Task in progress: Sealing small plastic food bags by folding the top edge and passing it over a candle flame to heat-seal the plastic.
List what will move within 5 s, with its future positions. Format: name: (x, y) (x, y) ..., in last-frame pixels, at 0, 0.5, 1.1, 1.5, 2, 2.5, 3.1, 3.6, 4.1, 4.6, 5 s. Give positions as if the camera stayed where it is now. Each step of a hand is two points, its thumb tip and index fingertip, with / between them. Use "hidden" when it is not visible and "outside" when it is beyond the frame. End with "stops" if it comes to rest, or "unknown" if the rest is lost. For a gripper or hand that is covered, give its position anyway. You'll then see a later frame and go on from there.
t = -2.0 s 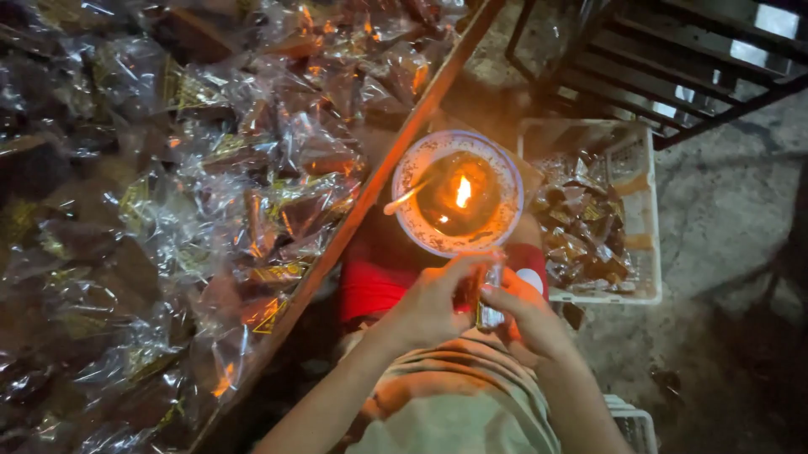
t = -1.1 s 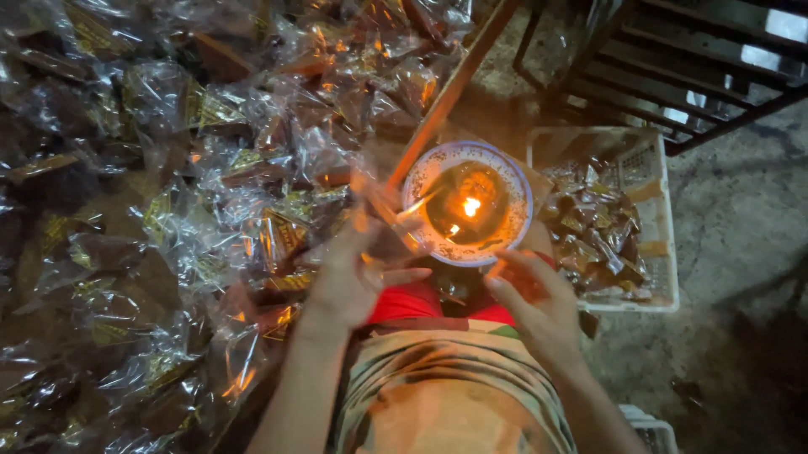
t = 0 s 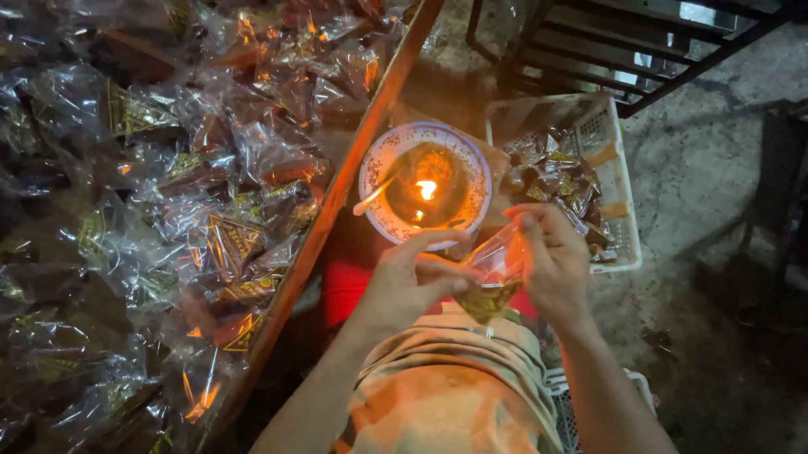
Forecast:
clear plastic bag with brown triangular food: (490, 284) (469, 270) (462, 257) (454, 255) (453, 250) (427, 223) (428, 226) (449, 272) hidden hidden hidden
clear plastic bag with brown triangular food: (283, 159) (283, 159) (283, 159) (283, 159) (283, 159) (283, 159) (283, 159) (283, 159) (287, 165) (279, 197) (421, 321)
left hand: (468, 287)/(471, 236) (460, 287)/(457, 246) (441, 259)/(437, 231) (439, 258)/(437, 238) (434, 258)/(437, 243) (438, 223)/(430, 249) (443, 234)/(422, 242) (448, 291)/(457, 243) (328, 180)/(333, 144) (273, 174)/(240, 158) (433, 305)/(441, 283)
right hand: (531, 213)/(513, 210) (522, 229)/(508, 251) (514, 228)/(523, 210) (474, 255)/(478, 234) (475, 252)/(494, 259) (514, 233)/(523, 227) (474, 246)/(482, 239) (466, 269)/(473, 274) (581, 242)/(566, 254) (465, 276)/(467, 257) (437, 260)/(440, 257)

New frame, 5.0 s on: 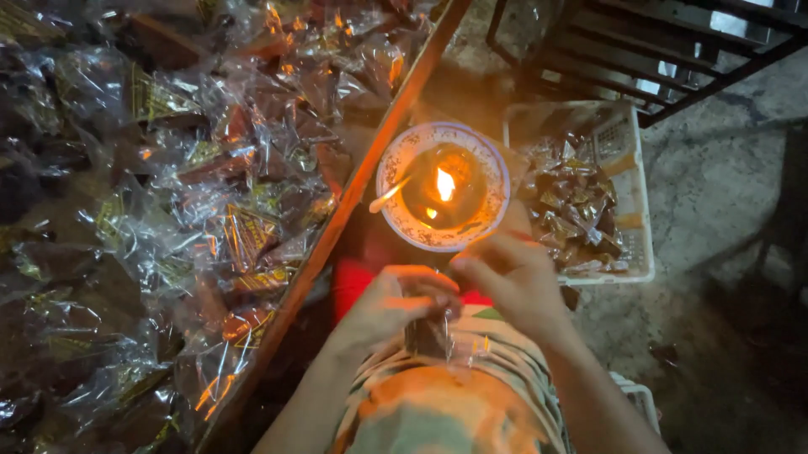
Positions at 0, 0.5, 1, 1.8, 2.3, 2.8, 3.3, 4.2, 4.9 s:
clear plastic bag with brown triangular food: (432, 322) (460, 258) (447, 264) (490, 284) (478, 280) (460, 269) (470, 263) (463, 267) (442, 242)
left hand: (447, 307)/(457, 285) (460, 265)/(458, 257) (446, 243)/(444, 237) (461, 281)/(464, 287) (460, 256)/(457, 276) (468, 266)/(456, 262) (467, 265)/(456, 246) (433, 255)/(446, 246) (450, 232)/(446, 261)
right hand: (455, 262)/(458, 259) (457, 279)/(467, 284) (444, 293)/(463, 271) (526, 259)/(518, 243) (492, 284)/(489, 260) (504, 251)/(502, 247) (502, 287)/(516, 233) (482, 264)/(485, 260) (576, 237)/(579, 241)

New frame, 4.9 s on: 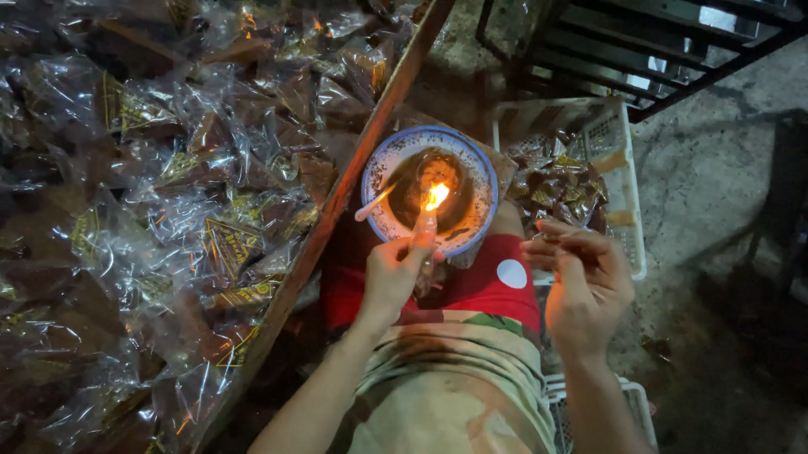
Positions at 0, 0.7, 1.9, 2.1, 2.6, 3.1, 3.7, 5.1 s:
clear plastic bag with brown triangular food: (427, 252) (446, 285) hidden hidden hidden hidden hidden hidden
clear plastic bag with brown triangular food: hidden hidden (234, 212) (228, 227) (437, 305) (466, 324) (469, 278) (434, 248)
left hand: (436, 240)/(433, 270) (462, 305)/(458, 268) (232, 188)/(222, 182) (188, 209)/(214, 184) (440, 301)/(437, 280) (470, 290)/(477, 262) (442, 279)/(456, 264) (446, 249)/(438, 246)
right hand: (563, 245)/(565, 250) (459, 268)/(465, 281) (547, 261)/(527, 262) (481, 284)/(490, 258) (449, 267)/(450, 286) (458, 298)/(468, 292) (488, 273)/(507, 240) (552, 250)/(563, 272)

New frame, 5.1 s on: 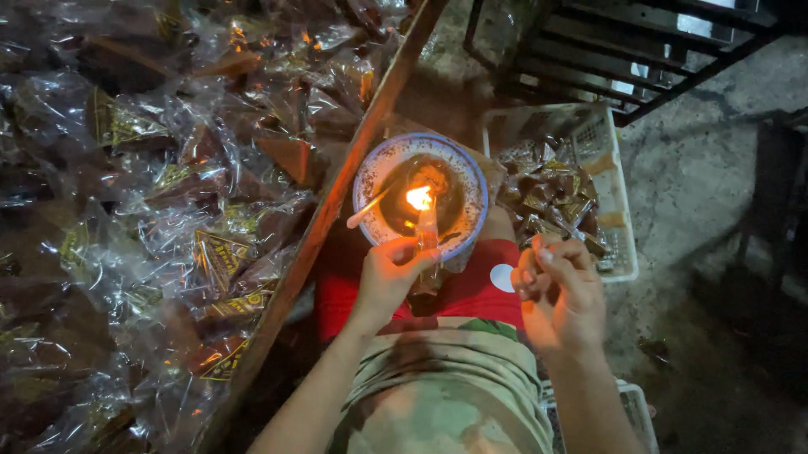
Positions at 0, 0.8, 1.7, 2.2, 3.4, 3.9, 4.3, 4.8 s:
clear plastic bag with brown triangular food: (427, 252) (442, 291) hidden hidden hidden hidden hidden hidden
clear plastic bag with brown triangular food: hidden hidden (253, 207) (330, 225) (474, 311) (452, 277) (448, 271) (445, 279)
left hand: (438, 253)/(430, 250) (448, 312)/(452, 272) (287, 239)/(273, 213) (334, 259)/(326, 212) (470, 299)/(470, 278) (416, 281)/(439, 250) (437, 281)/(434, 259) (436, 285)/(435, 266)
right hand: (540, 250)/(552, 271) (451, 272)/(458, 283) (591, 265)/(603, 258) (466, 291)/(475, 265) (493, 266)/(497, 253) (499, 276)/(523, 236) (466, 285)/(482, 252) (464, 272)/(484, 297)

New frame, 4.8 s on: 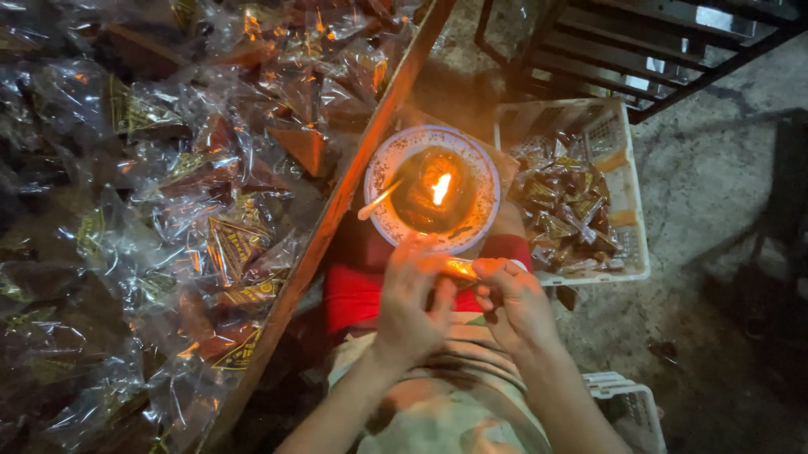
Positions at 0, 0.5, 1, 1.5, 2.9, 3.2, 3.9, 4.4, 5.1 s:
clear plastic bag with brown triangular food: (456, 271) (434, 243) (455, 279) (522, 270) hidden hidden hidden hidden hidden
clear plastic bag with brown triangular food: hidden hidden hidden hidden (448, 287) (478, 292) (476, 269) (483, 267) (469, 269)
left hand: (447, 277)/(447, 258) (446, 233)/(443, 262) (463, 302)/(467, 277) (468, 266)/(448, 206) (453, 276)/(446, 281) (472, 308)/(473, 288) (460, 278)/(456, 248) (466, 277)/(472, 254) (447, 253)/(442, 260)
right hand: (475, 265)/(495, 290) (559, 242)/(570, 269) (467, 263)/(468, 274) (536, 258)/(506, 263) (444, 306)/(466, 259) (509, 244)/(502, 264) (532, 251)/(540, 253) (515, 264)/(506, 276) (514, 258)/(528, 248)

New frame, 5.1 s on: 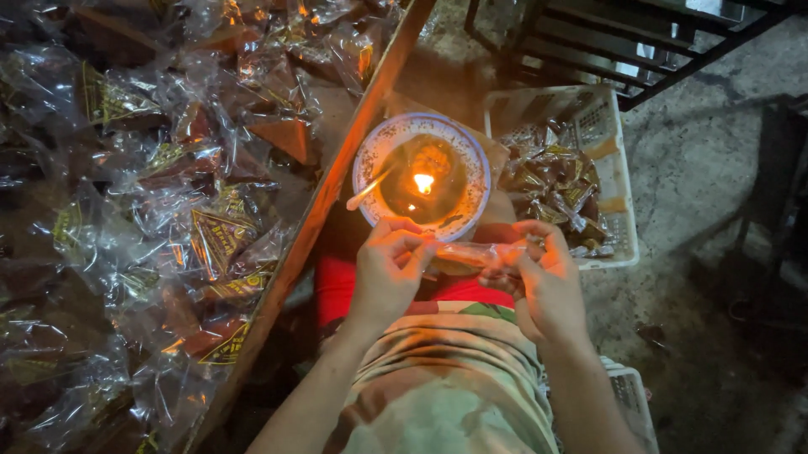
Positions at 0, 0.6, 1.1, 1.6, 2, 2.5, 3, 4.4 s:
clear plastic bag with brown triangular food: (460, 259) (429, 235) (424, 239) (436, 271) (542, 226) hidden hidden hidden
clear plastic bag with brown triangular food: hidden hidden hidden hidden hidden (247, 55) (390, 248) (430, 285)
left hand: (437, 243)/(432, 250) (440, 237)/(435, 229) (439, 225)/(436, 235) (447, 298)/(439, 241) (371, 145)/(377, 111) (249, 76)/(245, 37) (382, 244)/(389, 207) (428, 267)/(423, 285)
right hand: (505, 246)/(518, 236) (535, 249)/(543, 241) (471, 245)/(475, 233) (449, 264)/(462, 274) (569, 239)/(546, 247) (558, 255)/(545, 249) (411, 282)/(407, 249) (440, 269)/(439, 277)

